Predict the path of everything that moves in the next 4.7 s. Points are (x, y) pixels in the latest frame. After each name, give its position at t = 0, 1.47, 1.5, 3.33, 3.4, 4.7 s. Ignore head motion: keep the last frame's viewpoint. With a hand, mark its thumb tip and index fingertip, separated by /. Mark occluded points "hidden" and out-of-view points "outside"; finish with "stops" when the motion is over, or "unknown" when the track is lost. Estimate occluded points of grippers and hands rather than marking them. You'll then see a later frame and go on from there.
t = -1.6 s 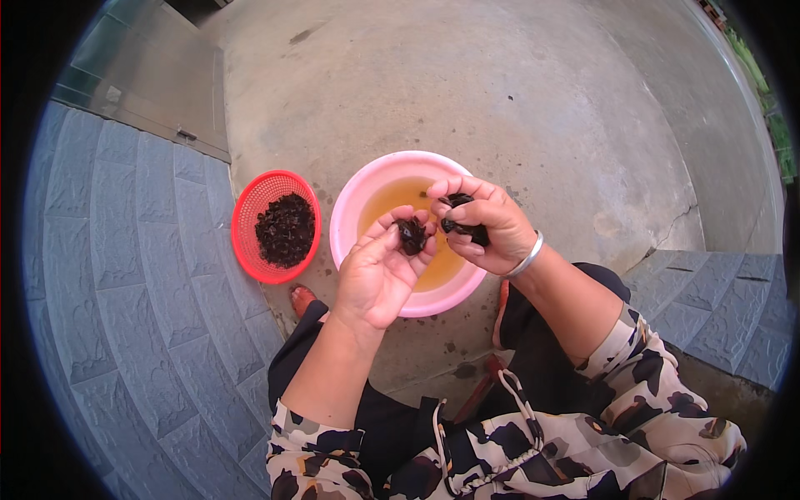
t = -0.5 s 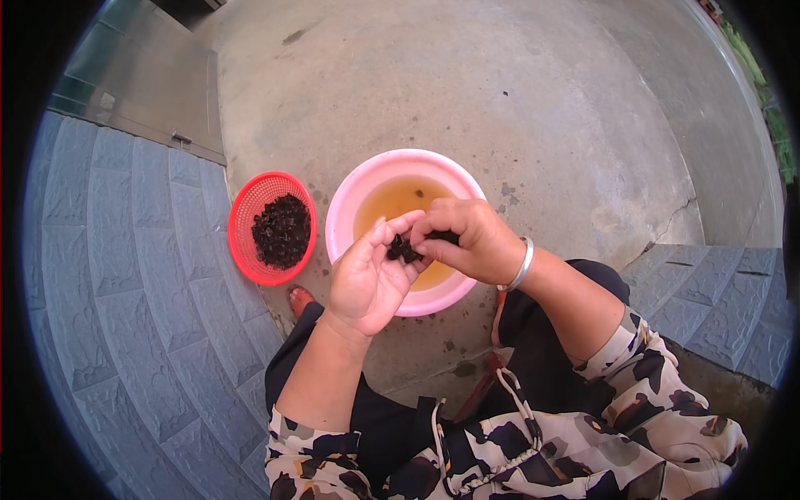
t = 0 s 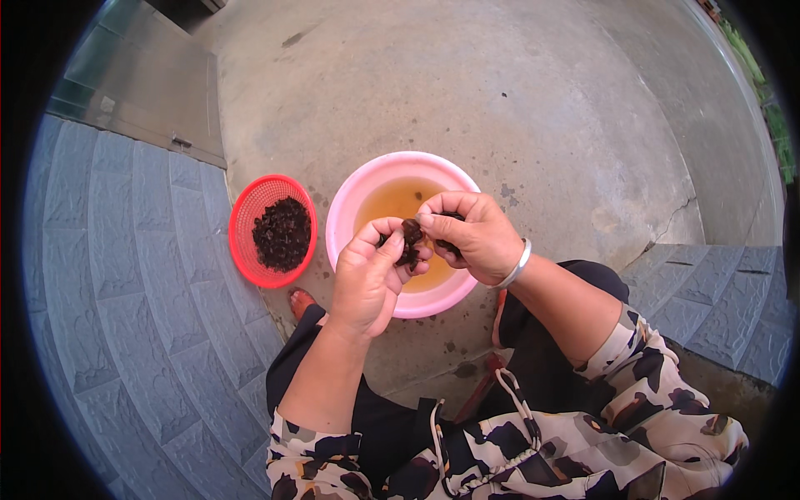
handful of black wood ear mushrooms: (410, 241) (412, 240) (411, 241) (392, 236) (393, 236) (425, 231)
left hand: (400, 234)/(405, 227) (402, 237)/(411, 225) (401, 238)/(410, 224) (346, 219)/(385, 200) (349, 221)/(387, 201) (381, 223)/(402, 206)
right hand: (423, 216)/(424, 225) (430, 216)/(433, 221) (431, 214)/(434, 219) (426, 223)/(424, 212) (422, 231)/(421, 213) (428, 241)/(424, 233)

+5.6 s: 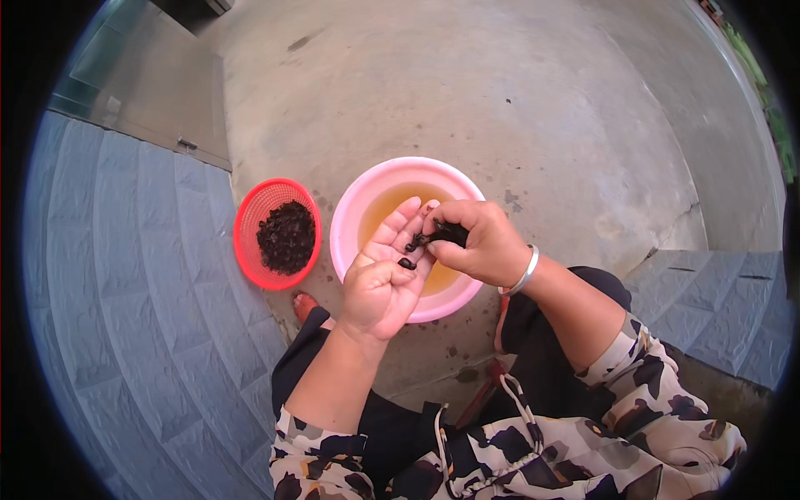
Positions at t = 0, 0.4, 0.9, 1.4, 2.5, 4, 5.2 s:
handful of black wood ear mushrooms: (440, 236) (429, 247) (447, 225) (429, 264) (406, 272) (406, 236) (400, 266)
left hand: (407, 274)/(416, 202) (404, 278)/(415, 202) (384, 260)/(409, 203) (385, 225)/(436, 214) (389, 239)/(413, 229) (403, 246)/(401, 230) (397, 251)/(401, 252)
right hand: (438, 247)/(436, 235) (426, 255)/(416, 235) (433, 226)/(432, 225) (421, 269)/(413, 256) (429, 214)/(404, 206) (435, 258)/(433, 246) (421, 229)/(419, 224)

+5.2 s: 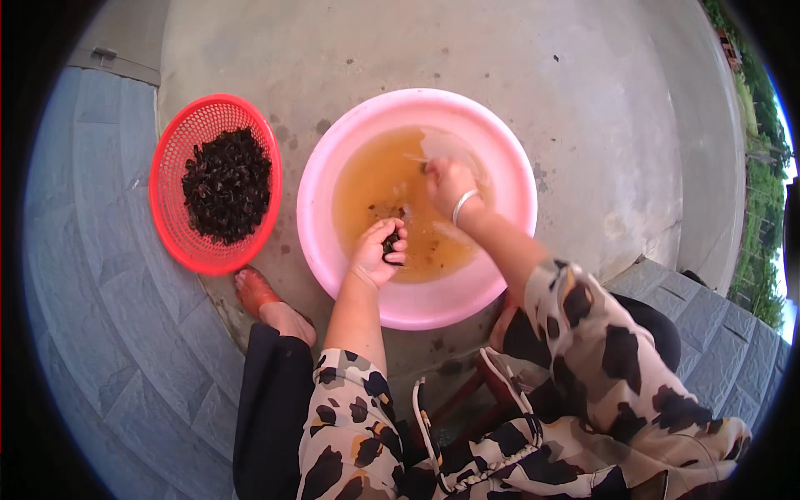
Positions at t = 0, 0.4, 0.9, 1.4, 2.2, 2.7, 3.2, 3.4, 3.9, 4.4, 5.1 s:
handful of black wood ear mushrooms: (391, 244) hidden hidden hidden hidden hidden hidden hidden (380, 245) (440, 314) (517, 336)
left hand: (389, 222)/(395, 224) (361, 211)/(364, 219) (384, 256)/(381, 255) (392, 254)/(385, 247) (370, 244)/(371, 246) (401, 246)/(404, 251) (391, 209)/(396, 220) (380, 183)/(386, 190) (382, 220)/(392, 221) (421, 279)/(460, 243) (472, 308)/(527, 274)
right hand: (425, 195)/(422, 185) (423, 194)/(415, 190) (422, 261)/(410, 255) (439, 264)/(431, 266) (404, 287)/(399, 280) (468, 217)/(459, 216) (457, 196)/(447, 202) (442, 171)/(430, 167) (417, 228)/(418, 233) (505, 305)/(498, 308) (524, 342)/(524, 317)

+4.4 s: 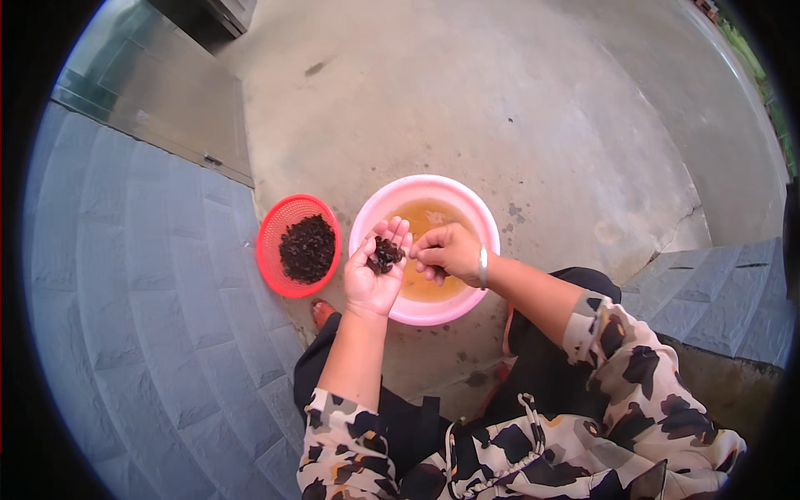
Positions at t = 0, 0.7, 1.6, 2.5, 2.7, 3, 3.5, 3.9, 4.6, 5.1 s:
handful of black wood ear mushrooms: (384, 255) (407, 253) (409, 245) (409, 257) (404, 244) (414, 244) (402, 246) (411, 242) (412, 246) (421, 253)
left hand: (371, 238)/(384, 223) (382, 239)/(406, 227) (408, 245)/(406, 236) (399, 233)/(415, 231) (373, 222)/(409, 217) (371, 224)/(413, 218) (408, 237)/(413, 236) (410, 235)/(414, 239) (413, 239)/(417, 242) (418, 248)/(422, 254)
right hand: (417, 252)/(417, 257) (407, 253)/(404, 242) (427, 238)/(424, 233) (428, 232)/(431, 229) (439, 210)/(434, 216) (410, 253)/(411, 236) (425, 236)/(425, 233) (428, 235)/(424, 231) (431, 245)/(423, 229) (442, 230)/(441, 228)

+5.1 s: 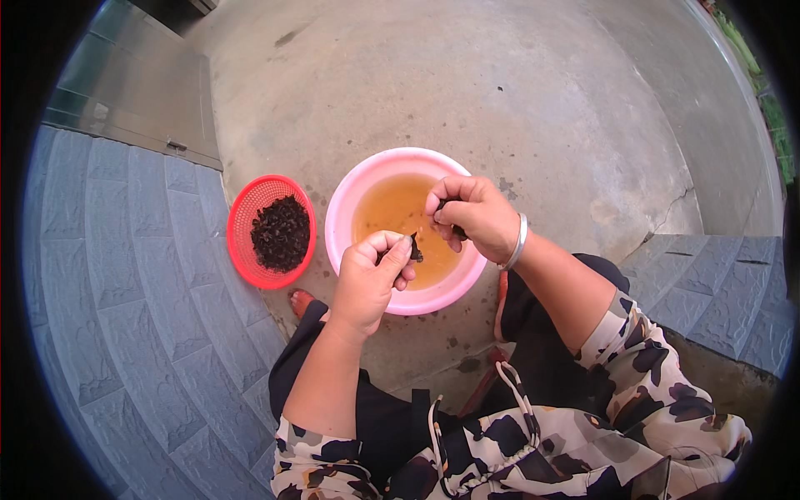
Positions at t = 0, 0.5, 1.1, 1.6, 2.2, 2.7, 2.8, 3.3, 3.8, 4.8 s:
handful of black wood ear mushrooms: (411, 249) (392, 246) (403, 246) (398, 244) (387, 250) (407, 257) (416, 246) (407, 243) (409, 251) (404, 249)
left hand: (407, 243)/(412, 249) (359, 219)/(406, 216) (376, 222)/(405, 218) (406, 238)/(407, 239) (372, 238)/(388, 227) (384, 218)/(417, 209) (390, 219)/(420, 208) (387, 225)/(419, 209) (379, 222)/(418, 210) (384, 223)/(410, 221)
right hand: (435, 220)/(435, 218) (428, 213)/(425, 203) (421, 224)/(416, 222) (417, 236)/(421, 238) (427, 214)/(419, 211) (418, 245)/(393, 244) (435, 222)/(398, 222) (455, 202)/(441, 190) (416, 244)/(405, 230) (422, 231)/(423, 230)

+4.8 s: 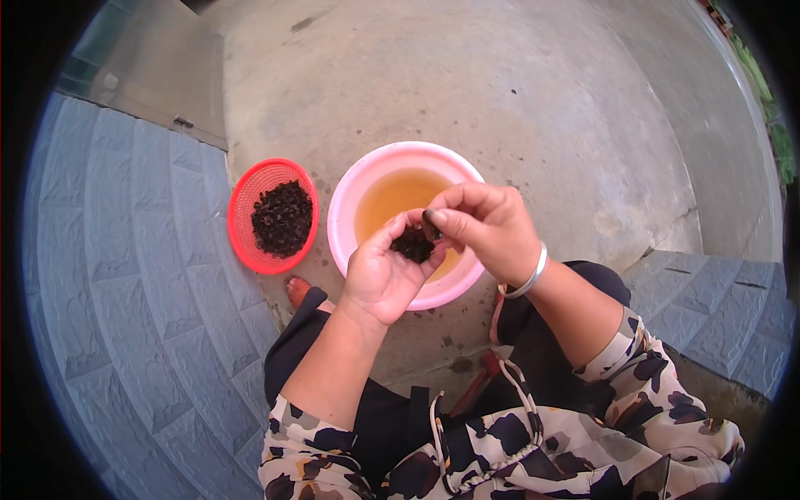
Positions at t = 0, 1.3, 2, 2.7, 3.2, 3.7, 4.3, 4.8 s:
left hand: (396, 213)/(423, 213) (430, 244)/(428, 240) (400, 226)/(422, 218) (222, 208)/(248, 214) (329, 195)/(331, 190) (403, 254)/(403, 244) (399, 253)/(403, 247) (394, 249)/(398, 246)
right hand: (437, 224)/(437, 223) (441, 238)/(436, 214) (432, 246)/(427, 230) (489, 162)/(483, 164) (439, 182)/(441, 187) (434, 221)/(435, 200) (445, 258)/(442, 252) (459, 244)/(455, 239)

